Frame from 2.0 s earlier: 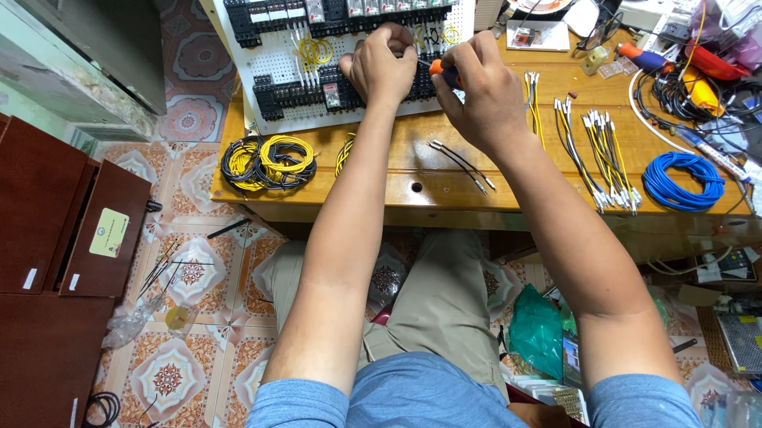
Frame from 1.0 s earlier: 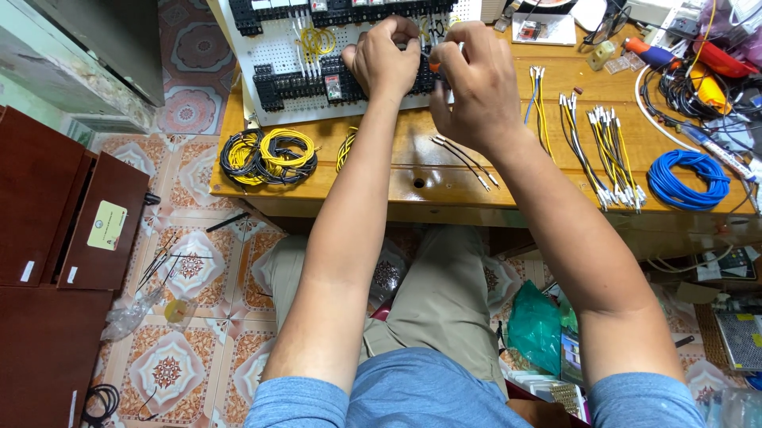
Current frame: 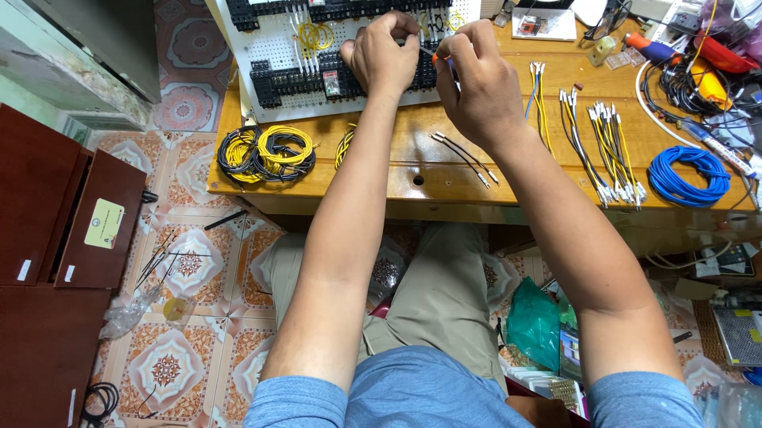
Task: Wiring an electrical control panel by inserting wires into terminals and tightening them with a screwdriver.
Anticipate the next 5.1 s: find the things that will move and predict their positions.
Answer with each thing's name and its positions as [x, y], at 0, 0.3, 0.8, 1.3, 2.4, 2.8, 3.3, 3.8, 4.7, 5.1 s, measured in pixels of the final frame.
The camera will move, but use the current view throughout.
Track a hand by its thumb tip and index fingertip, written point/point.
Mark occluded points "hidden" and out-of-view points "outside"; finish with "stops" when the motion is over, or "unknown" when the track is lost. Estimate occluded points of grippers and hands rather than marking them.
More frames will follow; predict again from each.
orange and blue screwdriver: [442, 58] [435, 62] [443, 58] [444, 57] [442, 59] [441, 57] [438, 60] [438, 57] [436, 176] [437, 177]
right hand: [443, 59]/[446, 55] [443, 79]/[438, 57] [452, 73]/[450, 48] [431, 60]/[447, 52] [432, 56]/[446, 51] [427, 58]/[442, 46] [448, 77]/[442, 51] [438, 59]/[441, 47] [445, 163]/[450, 154] [446, 165]/[453, 154]

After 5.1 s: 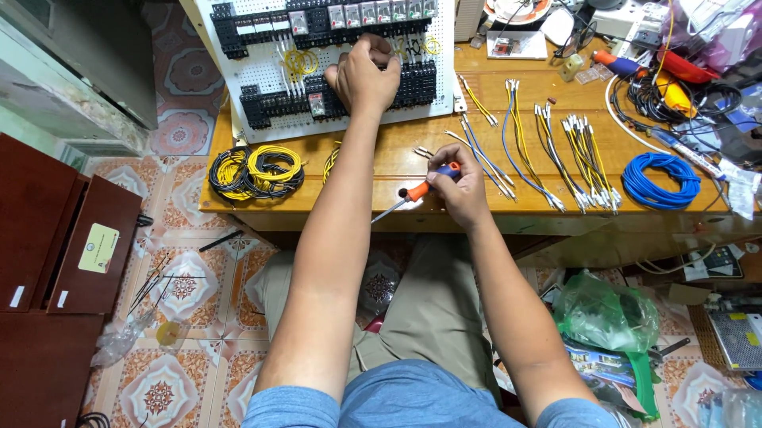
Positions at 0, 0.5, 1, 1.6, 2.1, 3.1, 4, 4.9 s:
orange and blue screwdriver: [423, 188] [424, 187] [423, 188] [423, 190] [448, 137] [418, 83] [413, 75] [412, 76]
right hand: [431, 176]/[437, 165] [434, 175]/[441, 164] [434, 175]/[441, 163] [433, 176]/[441, 167] [465, 131]/[467, 127] [426, 95]/[419, 85] [400, 77]/[424, 60] [400, 74]/[421, 54]

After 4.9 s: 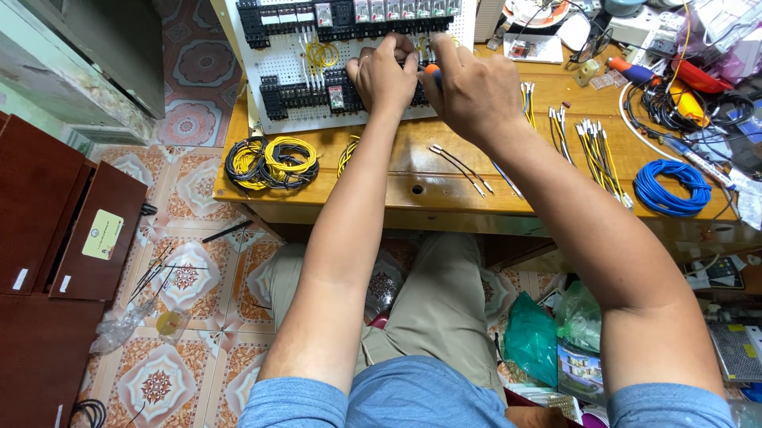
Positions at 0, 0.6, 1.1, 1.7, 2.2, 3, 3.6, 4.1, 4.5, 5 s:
orange and blue screwdriver: [433, 71] [435, 70] [433, 72] [434, 71] [431, 71] [458, 183] [434, 194] stops
right hand: [421, 70]/[443, 50] [431, 67]/[439, 40] [427, 82]/[437, 39] [433, 71]/[439, 41] [428, 74]/[443, 63] [478, 161]/[481, 159] [439, 171]/[442, 177] stops

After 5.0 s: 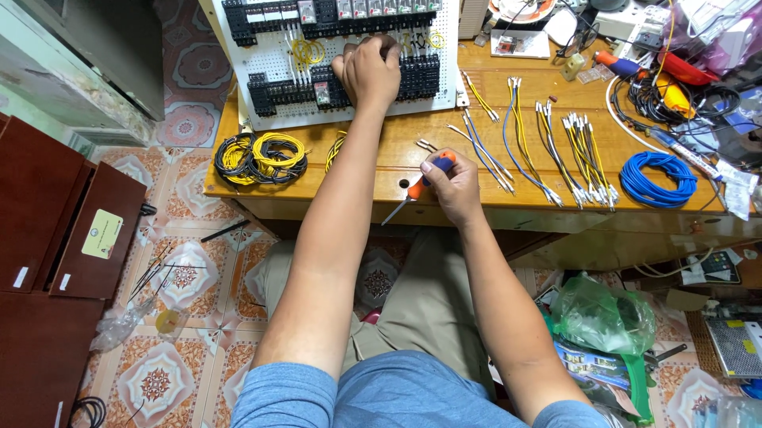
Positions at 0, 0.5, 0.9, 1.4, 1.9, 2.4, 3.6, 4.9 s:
orange and blue screwdriver: [419, 185] [418, 186] [418, 185] [420, 192] [548, 188] [475, 160] [513, 245] [482, 270]
short black jumper wire with white ends: [448, 156] [448, 156] [448, 156] [448, 156] [448, 156] [460, 160] [471, 261] [454, 267]
left hand: [398, 46]/[395, 49] [401, 46]/[397, 53] [399, 41]/[398, 49] [386, 52]/[388, 37] [436, 170]/[436, 163] [445, 184]/[442, 173] [443, 281]/[451, 272] [448, 261]/[449, 251]
right hand: [423, 164]/[428, 171] [423, 164]/[427, 169] [422, 165]/[427, 170] [417, 172]/[424, 174] [553, 146]/[547, 163] [476, 178]/[480, 160] [502, 244]/[494, 238] [470, 279]/[466, 266]

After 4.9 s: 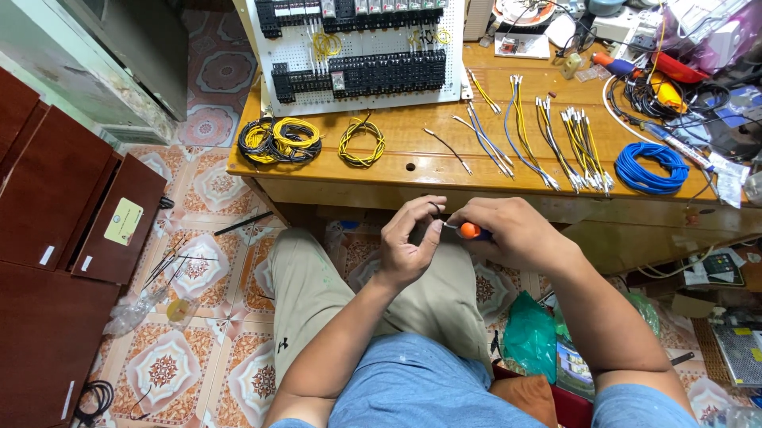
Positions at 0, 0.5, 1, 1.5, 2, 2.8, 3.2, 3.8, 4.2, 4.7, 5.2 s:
orange and blue screwdriver: [472, 231] [488, 213] [489, 201] [490, 202] [481, 211] [484, 203] [477, 208] [480, 208] [480, 212] [485, 205] [478, 206]
left hand: [440, 218]/[440, 210] [452, 231]/[456, 228] [448, 223]/[450, 224] [439, 223]/[444, 224] [432, 214]/[439, 219] [433, 212]/[436, 210] [432, 214]/[436, 212] [433, 216]/[437, 214] [433, 216]/[437, 216] [429, 214]/[435, 213] [438, 218]/[440, 216]
right hand: [461, 240]/[457, 227] [463, 220]/[461, 218] [460, 205]/[458, 202] [461, 210]/[457, 203] [458, 208]/[451, 205] [453, 209]/[452, 200] [453, 210]/[451, 207] stops

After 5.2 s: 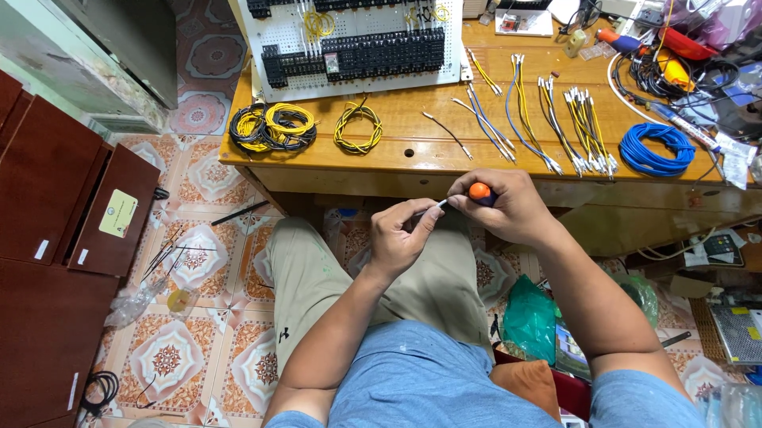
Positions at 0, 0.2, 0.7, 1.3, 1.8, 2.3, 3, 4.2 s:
orange and blue screwdriver: [480, 194] [479, 195] [474, 198] [471, 196] [477, 180] [482, 157] [478, 165] [477, 167]
short black jumper wire with white ends: [436, 207] [437, 207] [433, 201] [432, 197] [421, 177] [389, 13] hidden hidden
left hand: [438, 206]/[441, 205] [438, 207]/[440, 205] [428, 198]/[433, 198] [429, 199]/[425, 195] [423, 180]/[421, 177] [393, 21]/[389, 24] [399, 15]/[398, 18] [396, 15]/[395, 20]
right hand: [454, 199]/[453, 196] [453, 202]/[452, 199] [444, 204]/[443, 189] [442, 199]/[442, 197] [446, 180]/[445, 174] [455, 157]/[457, 150] [453, 161]/[455, 157] [452, 161]/[455, 160]

